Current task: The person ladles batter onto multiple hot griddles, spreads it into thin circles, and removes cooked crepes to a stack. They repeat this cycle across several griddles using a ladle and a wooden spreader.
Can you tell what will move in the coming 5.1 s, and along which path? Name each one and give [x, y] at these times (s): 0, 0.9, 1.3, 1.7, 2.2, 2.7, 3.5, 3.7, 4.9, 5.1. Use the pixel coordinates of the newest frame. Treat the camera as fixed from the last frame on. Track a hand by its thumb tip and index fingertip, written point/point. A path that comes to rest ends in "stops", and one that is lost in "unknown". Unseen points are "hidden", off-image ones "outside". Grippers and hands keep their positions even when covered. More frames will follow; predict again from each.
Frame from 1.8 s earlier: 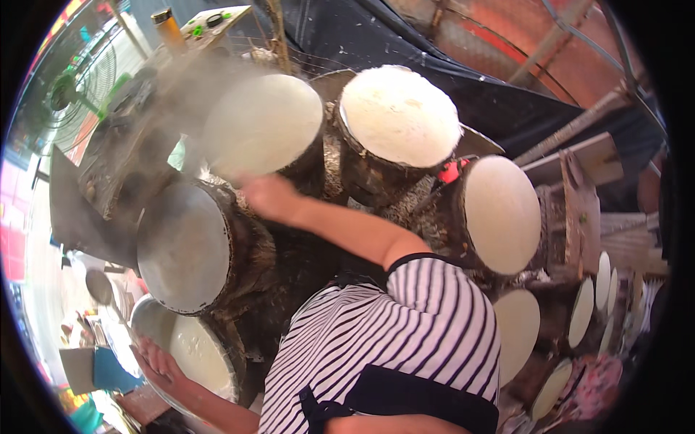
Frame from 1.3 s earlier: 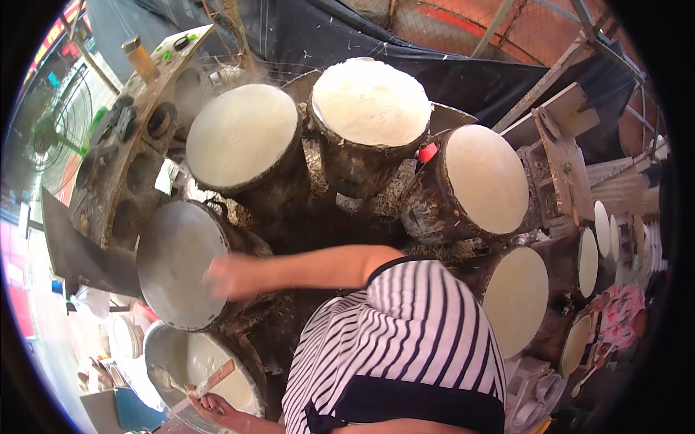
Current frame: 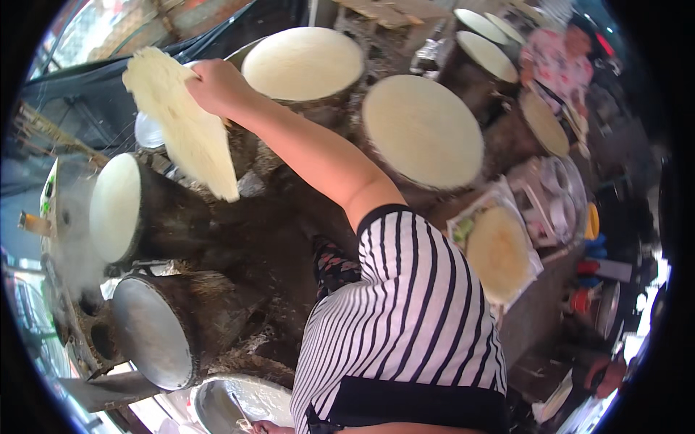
batter-coated metal ladle: [241, 410] [257, 402] [265, 417] outside [294, 424] [287, 421] outside outside outside outside
long flat spreader with wooden handle: [239, 406] [258, 397] [264, 411] [297, 431] [305, 420] [256, 401] [215, 425] outside [220, 418] [235, 422]
large thin round crepe: [185, 122] [526, 255] [511, 263] [504, 266] hidden hidden hidden hidden hidden hidden
left hand: [229, 395]/[231, 396] [259, 411]/[262, 414] [267, 422]/[270, 426] outside [303, 421]/[301, 411] [289, 412]/[293, 409] outside outside outside outside
right hand: [190, 82]/[196, 83] [497, 280]/[497, 272] [475, 288]/[480, 279] [423, 283]/[422, 273] [314, 414]/[318, 411] [248, 385]/[248, 382] [202, 404]/[204, 400] outside/[165, 433] [215, 391]/[220, 389] [219, 392]/[219, 393]

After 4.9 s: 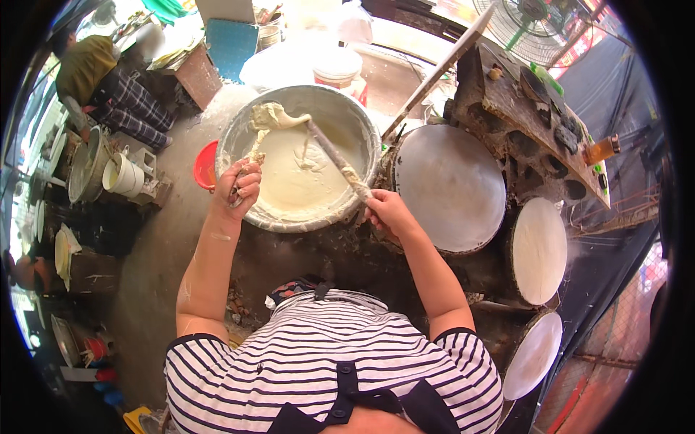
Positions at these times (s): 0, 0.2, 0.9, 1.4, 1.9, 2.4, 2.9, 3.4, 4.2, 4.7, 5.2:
batter-coated metal ladle: [256, 146] [259, 173] [271, 175] [248, 178] [235, 186] [235, 189] [245, 187] [450, 177] [483, 188] [472, 173] [466, 149]
long flat spreader with wooden handle: [342, 165] [325, 172] [343, 164] [335, 195] [320, 161] [306, 114] [357, 186] [483, 250] [482, 237] [475, 225] [484, 216]
left hand: [245, 159]/[243, 168] [259, 181]/[259, 188] [261, 189]/[257, 198] [238, 194]/[235, 204] [228, 201]/[227, 210] [228, 209]/[227, 219] [235, 209]/[236, 218] [433, 189]/[434, 197] [450, 210]/[458, 192] [437, 198]/[447, 180] [440, 190]/[442, 167]
right hand: [367, 201]/[364, 206] [362, 204]/[362, 198] [402, 201]/[392, 184] [372, 229]/[368, 231] [348, 197]/[343, 197] [333, 171]/[333, 159] [380, 232]/[378, 233] [457, 282]/[458, 277] [453, 271]/[460, 257] [446, 254]/[453, 246] [461, 243]/[465, 236]

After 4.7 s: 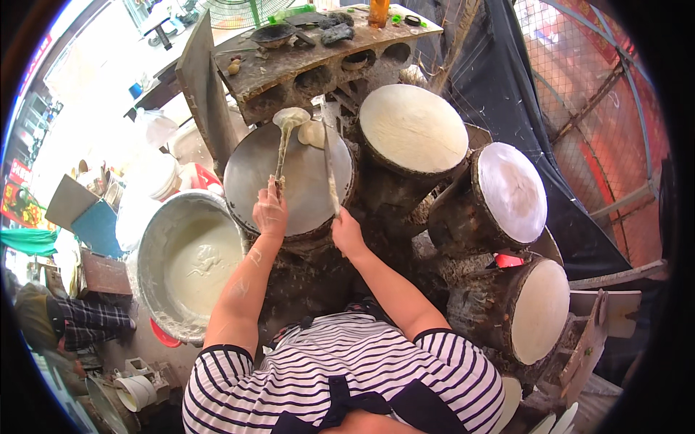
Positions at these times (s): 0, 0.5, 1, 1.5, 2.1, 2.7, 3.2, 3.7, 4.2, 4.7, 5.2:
batter-coated metal ladle: [282, 152] [257, 144] [238, 178] [223, 195] [211, 204] [207, 218] [207, 225] [205, 249] [198, 265] [201, 298] [200, 277]
long flat spreader with wooden handle: [331, 177] [328, 164] [315, 164] [299, 163] [301, 156] [288, 167] [293, 166] [289, 180] [293, 180] [281, 171] [281, 204]
left hand: [280, 196]/[272, 178] [273, 191]/[257, 176] [263, 208]/[263, 205] [246, 225]/[248, 224] [234, 235]/[237, 234] [235, 246]/[237, 244] [235, 248]/[238, 248] [232, 269]/[235, 270] [224, 284]/[230, 287] [233, 313]/[239, 317] [222, 297]/[227, 301]
right hand: [335, 220]/[335, 208] [335, 201]/[333, 193] [325, 194]/[322, 183] [320, 192]/[316, 180] [322, 181]/[318, 171] [317, 184]/[308, 177] [324, 176]/[313, 168] [337, 179]/[323, 175] [344, 166]/[327, 166] [325, 148]/[313, 152] [323, 237]/[324, 237]

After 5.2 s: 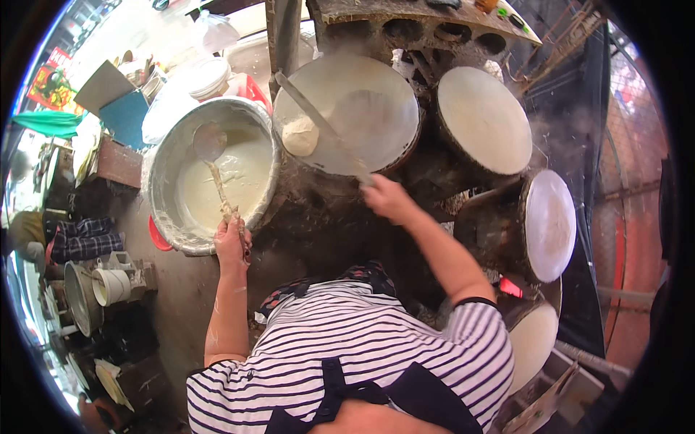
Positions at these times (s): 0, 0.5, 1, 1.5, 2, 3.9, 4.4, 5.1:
batter-coated metal ladle: [219, 187] [208, 197] [218, 194] [230, 191] [242, 190] [232, 190] [242, 179] [261, 160]
long flat spreader with wooden handle: [335, 139] [311, 182] [321, 194] [364, 186] [383, 172] [390, 119] [417, 135] [387, 136]
left hand: [235, 215]/[239, 220] [218, 229]/[220, 233] [226, 221]/[229, 229] [240, 219]/[241, 226] [253, 218]/[253, 226] [244, 211]/[247, 218] [249, 204]/[253, 209] [267, 197]/[270, 205]
right hand: [366, 189]/[366, 190] [305, 211]/[295, 218] [318, 215]/[307, 225] [363, 210]/[354, 223] [390, 200]/[384, 217] [408, 162]/[408, 145] [413, 176]/[419, 158] [398, 169]/[397, 148]

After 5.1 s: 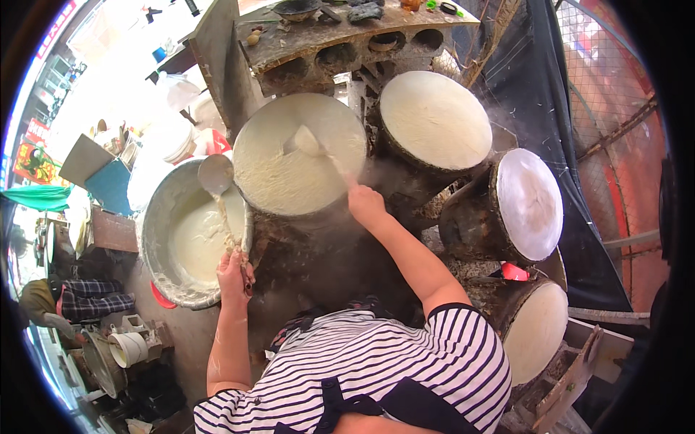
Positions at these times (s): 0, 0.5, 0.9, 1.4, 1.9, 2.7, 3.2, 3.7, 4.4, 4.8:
batter-coated metal ladle: [225, 217] [269, 159] [249, 204] [168, 214] [172, 264] [178, 273] [181, 273] [182, 265] [207, 250] [216, 252]
long flat spreader with wooden handle: [336, 165] [330, 208] [285, 208] [318, 220] [300, 196] [291, 151] [317, 134] [326, 188] [212, 264] [221, 257]
left hand: [237, 249]/[241, 255] [272, 200]/[266, 189] [238, 214]/[242, 219] [156, 246]/[172, 236] [170, 289]/[174, 294] [180, 295]/[186, 291] [182, 296]/[187, 294] [181, 291]/[187, 290] [202, 268]/[208, 257] [218, 262]/[223, 249]
right hand: [354, 193]/[349, 173] [331, 238]/[337, 219] [302, 244]/[307, 222] [332, 235]/[326, 220] [315, 215]/[311, 212] [324, 177]/[317, 162] [330, 160]/[329, 149] [360, 225]/[359, 208] [282, 291]/[288, 286] [502, 350]/[513, 345]

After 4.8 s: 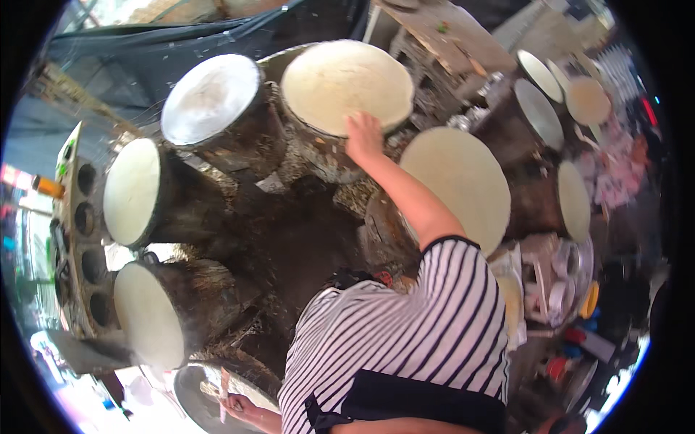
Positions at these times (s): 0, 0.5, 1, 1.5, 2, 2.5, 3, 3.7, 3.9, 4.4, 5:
batter-coated metal ladle: [219, 396] [222, 399] [220, 403] [228, 399] [239, 412] [261, 420] [249, 408] [232, 401] [208, 430] outside [170, 402]
long flat spreader with wooden handle: [224, 394] [224, 394] [222, 402] [231, 391] [243, 411] [273, 418] [233, 382] [224, 383] [187, 407] [172, 423] [172, 270]
large thin round crepe: [346, 87] [349, 60] [494, 151] [482, 318] [480, 314] hidden hidden hidden hidden hidden hidden
left hand: [226, 397]/[219, 390] [225, 396]/[216, 389] [230, 401]/[223, 393] [220, 387]/[214, 376] [248, 415]/[239, 408] [271, 420]/[271, 413] [254, 404]/[259, 400] [238, 400]/[239, 399] [220, 430]/[218, 427] outside [188, 423]/[190, 413]
right hand: [354, 133]/[350, 119] [384, 65]/[388, 66] [582, 178]/[576, 164] [489, 349]/[488, 346] [494, 350]/[489, 352] [279, 393]/[282, 389] [238, 371]/[238, 367] [225, 371]/[225, 366] [181, 388]/[183, 385] [154, 395]/[154, 401] [203, 286]/[206, 291]

